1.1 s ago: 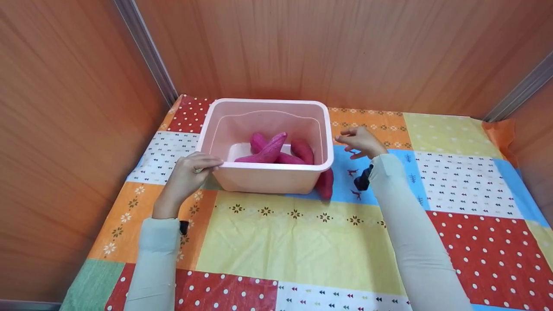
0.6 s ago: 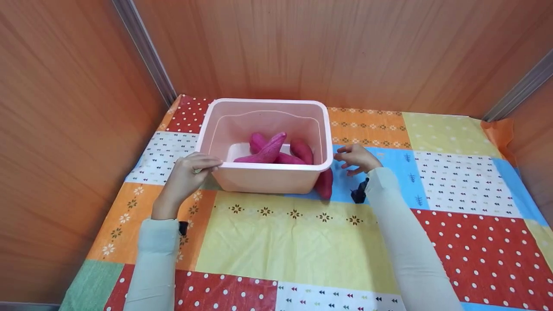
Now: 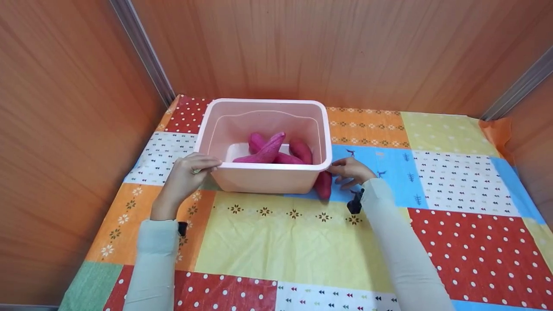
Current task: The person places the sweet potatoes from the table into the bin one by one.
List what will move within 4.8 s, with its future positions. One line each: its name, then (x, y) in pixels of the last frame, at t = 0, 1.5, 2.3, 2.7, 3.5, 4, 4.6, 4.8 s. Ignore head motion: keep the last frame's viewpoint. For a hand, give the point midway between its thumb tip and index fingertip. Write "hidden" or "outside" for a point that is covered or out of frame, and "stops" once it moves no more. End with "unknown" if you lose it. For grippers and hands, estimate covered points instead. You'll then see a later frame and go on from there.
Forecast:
dark red sweet potato: (323, 184) (323, 185) (331, 183) (335, 178) (343, 168) (347, 161) (350, 150) hidden
right hand: (324, 167) (317, 172) (325, 171) (330, 165) (338, 155) (343, 149) (345, 138) unknown

